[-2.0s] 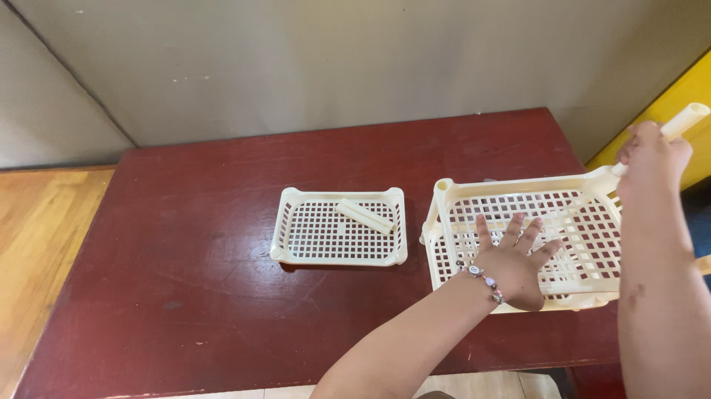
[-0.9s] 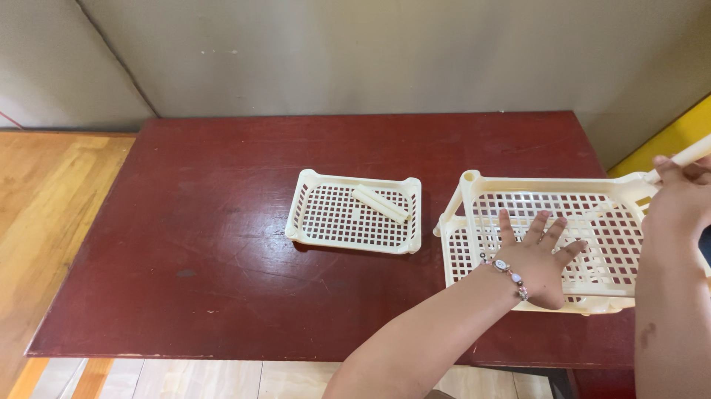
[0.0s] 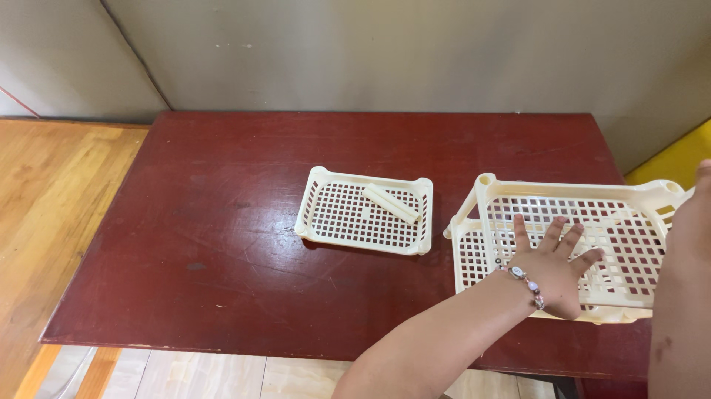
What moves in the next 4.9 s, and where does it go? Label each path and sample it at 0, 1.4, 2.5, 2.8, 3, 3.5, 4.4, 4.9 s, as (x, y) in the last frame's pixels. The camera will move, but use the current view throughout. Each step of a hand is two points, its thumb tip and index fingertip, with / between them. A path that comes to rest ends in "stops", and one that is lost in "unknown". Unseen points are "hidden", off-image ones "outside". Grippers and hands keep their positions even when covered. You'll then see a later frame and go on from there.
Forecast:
cream plastic tube: (687, 196) (375, 174) (380, 204) stops
cream perforated plastic tray: (580, 244) (594, 233) (565, 228) (559, 228) (561, 227) (553, 225) stops
left hand: (564, 308)/(600, 253) (384, 182)/(369, 176) (614, 307)/(604, 236) (614, 303)/(597, 234) (610, 302)/(595, 232) (608, 298)/(591, 230) (619, 304)/(590, 232) (611, 299)/(589, 230)
right hand: (706, 169)/(671, 184) (525, 221)/(521, 192) outside outside outside outside (705, 276)/(706, 260) (702, 262)/(708, 252)

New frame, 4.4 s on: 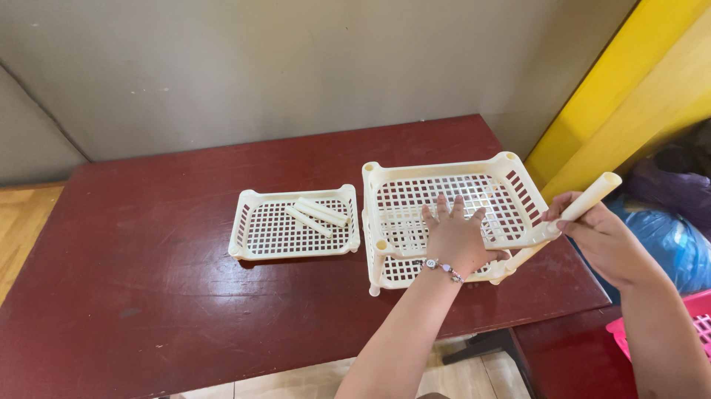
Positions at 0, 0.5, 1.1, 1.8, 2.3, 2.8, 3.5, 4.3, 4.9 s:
cream plastic tube: (584, 203) (583, 198) (587, 197) (621, 165) (446, 177) (312, 232) (299, 224) stops
cream perforated plastic tray: (453, 208) (454, 207) (455, 207) (454, 205) (469, 200) (459, 200) (480, 209) (474, 198) (475, 197)
cream perforated tray with feet: (433, 244) (433, 244) (433, 244) (433, 244) (433, 244) (433, 244) (440, 241) (450, 244) (450, 244)
cream plastic tube: (378, 270) (378, 270) (378, 270) (378, 270) (378, 270) (378, 270) (398, 273) (403, 267) (401, 257)
left hand: (511, 263)/(481, 209) (506, 260)/(480, 208) (503, 261)/(482, 207) (505, 261)/(479, 205) (451, 166)/(441, 166) (315, 232)/(309, 223) (418, 259)/(430, 269) (405, 247)/(415, 245) (400, 241)/(406, 264)
right hand: (560, 225)/(557, 212) (557, 215)/(560, 206) (558, 216)/(565, 205) (601, 177)/(612, 174) (453, 213)/(455, 189) (378, 247)/(381, 209) (433, 282)/(422, 226) (441, 257)/(432, 245) (439, 251)/(431, 240)

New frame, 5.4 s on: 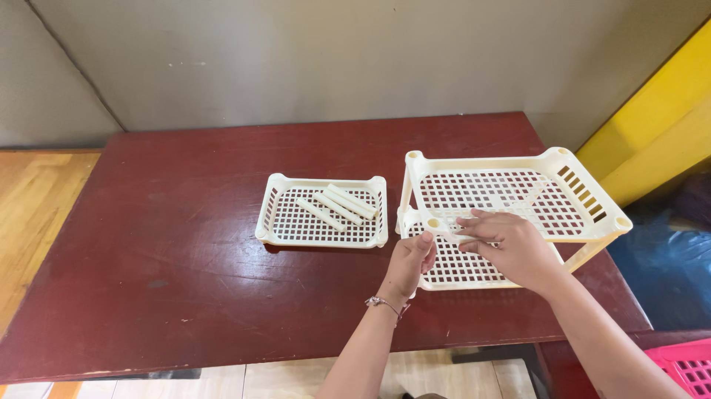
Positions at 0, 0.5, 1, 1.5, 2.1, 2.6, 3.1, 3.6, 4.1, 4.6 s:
cream perforated plastic tray: (509, 199) (504, 202) (508, 210) (502, 209) (497, 213) (489, 207) (489, 194) (481, 175) (493, 187) (508, 195)
cream perforated tray with feet: (478, 250) (478, 250) (464, 243) (455, 240) (449, 242) (445, 240) (450, 235) (457, 204) (464, 218) (470, 228)
cream plastic tube: (423, 253) (407, 249) (407, 249) (407, 249) (407, 249) (407, 249) (407, 249) (407, 249) (407, 249) hidden
left hand: (427, 233)/(427, 262) (395, 194)/(403, 200) (408, 174)/(411, 184) (409, 191)/(415, 192) (411, 204)/(424, 214) (415, 200)/(411, 225) (390, 198)/(428, 226) (413, 195)/(443, 200) (477, 203)/(465, 197) (417, 207)/(402, 195)
right hand: (465, 249)/(463, 238) (463, 233)/(460, 218) (413, 196)/(426, 169) (411, 209)/(422, 185) (412, 219)/(415, 191) (410, 214)/(410, 189) (421, 228)/(409, 192) (482, 253)/(442, 222) (588, 244)/(540, 225) (495, 255)/(492, 219)

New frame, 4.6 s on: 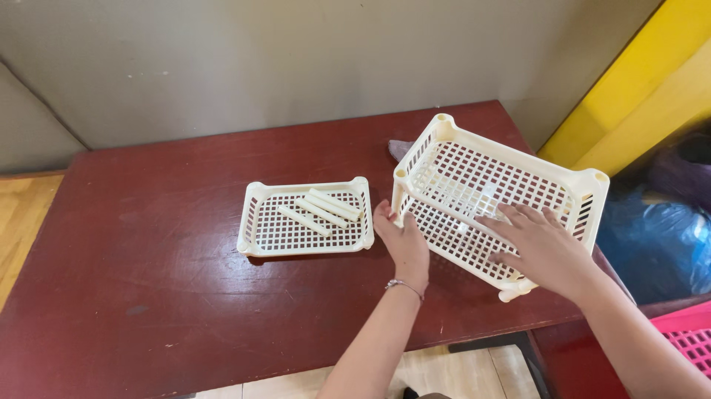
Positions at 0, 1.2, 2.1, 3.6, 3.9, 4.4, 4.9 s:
cream plastic tube: hidden (414, 246) (431, 248) stops
left hand: (408, 214)/(392, 203) (436, 227)/(432, 242) (393, 176)/(410, 175) (400, 171)/(405, 199) (403, 167)/(403, 196) (408, 177)/(410, 185) (415, 175)/(412, 178)
right hand: (493, 257)/(485, 220) (458, 239)/(440, 214) (471, 266)/(444, 237) (482, 266)/(456, 241) (492, 259)/(460, 231) (483, 252)/(460, 223) (487, 250)/(463, 225)

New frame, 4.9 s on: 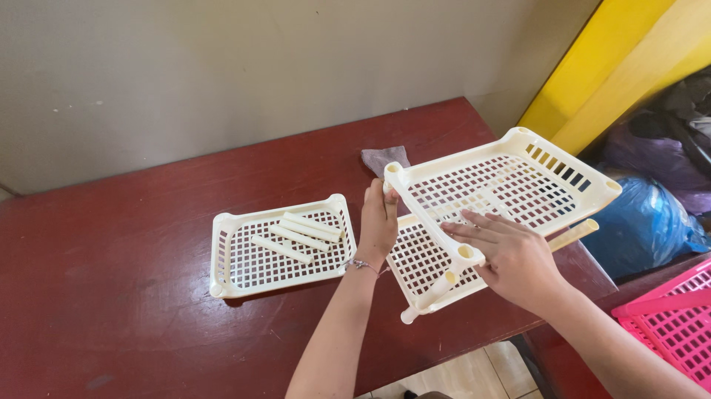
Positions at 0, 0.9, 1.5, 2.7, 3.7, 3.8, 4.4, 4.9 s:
cream perforated plastic tray: (498, 197) (484, 201) (502, 192) (366, 289) (311, 337) (313, 330) (309, 322) (309, 322)
cream plastic tube: (434, 292) (434, 292) (434, 292) (434, 292) (434, 292) (434, 292) (373, 317) (405, 327)
left hand: (395, 187)/(392, 189) (392, 176)/(391, 178) (390, 195)/(350, 171) (268, 319)/(240, 288) (251, 352)/(236, 323) (256, 347)/(241, 319) (313, 306)/(279, 276) (439, 271)/(415, 242)
right hand: (479, 261)/(452, 237) (456, 260)/(420, 228) (466, 245)/(433, 216) (445, 263)/(454, 197) (385, 331)/(390, 283) (386, 327)/(392, 279) (420, 287)/(418, 281) (437, 294)/(430, 256)

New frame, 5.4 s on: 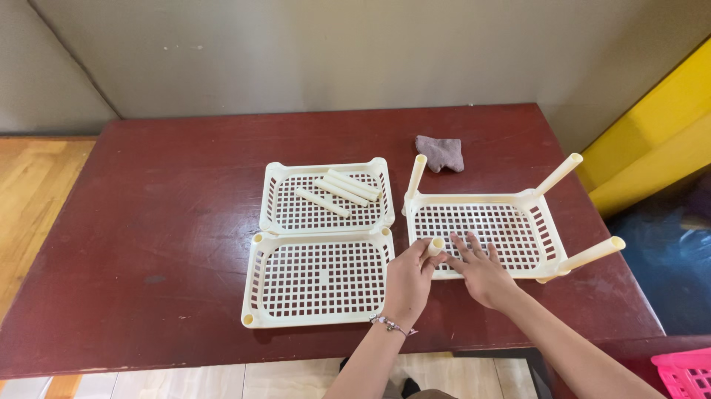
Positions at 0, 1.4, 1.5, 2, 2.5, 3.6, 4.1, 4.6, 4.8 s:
cream plastic tube: (431, 254) (432, 250) (434, 246) (358, 250) (323, 257) (317, 250) stops
cream plastic tube: (592, 254) (592, 254) (592, 254) (592, 254) (592, 254) (580, 256) (570, 252) (567, 248) (574, 258)
left hand: (443, 254)/(435, 244) (442, 257)/(436, 245) (448, 253)/(434, 243) (348, 238)/(346, 234) (318, 256)/(307, 258) (479, 281)/(500, 246) (471, 264)/(498, 246) stops
right hand: (472, 275)/(446, 253) (478, 277)/(442, 254) (480, 276)/(441, 253) (469, 285)/(437, 251) (477, 277)/(441, 247) (562, 243)/(568, 252) (549, 242)/(558, 256) (547, 258)/(554, 265) (556, 247)/(561, 262)

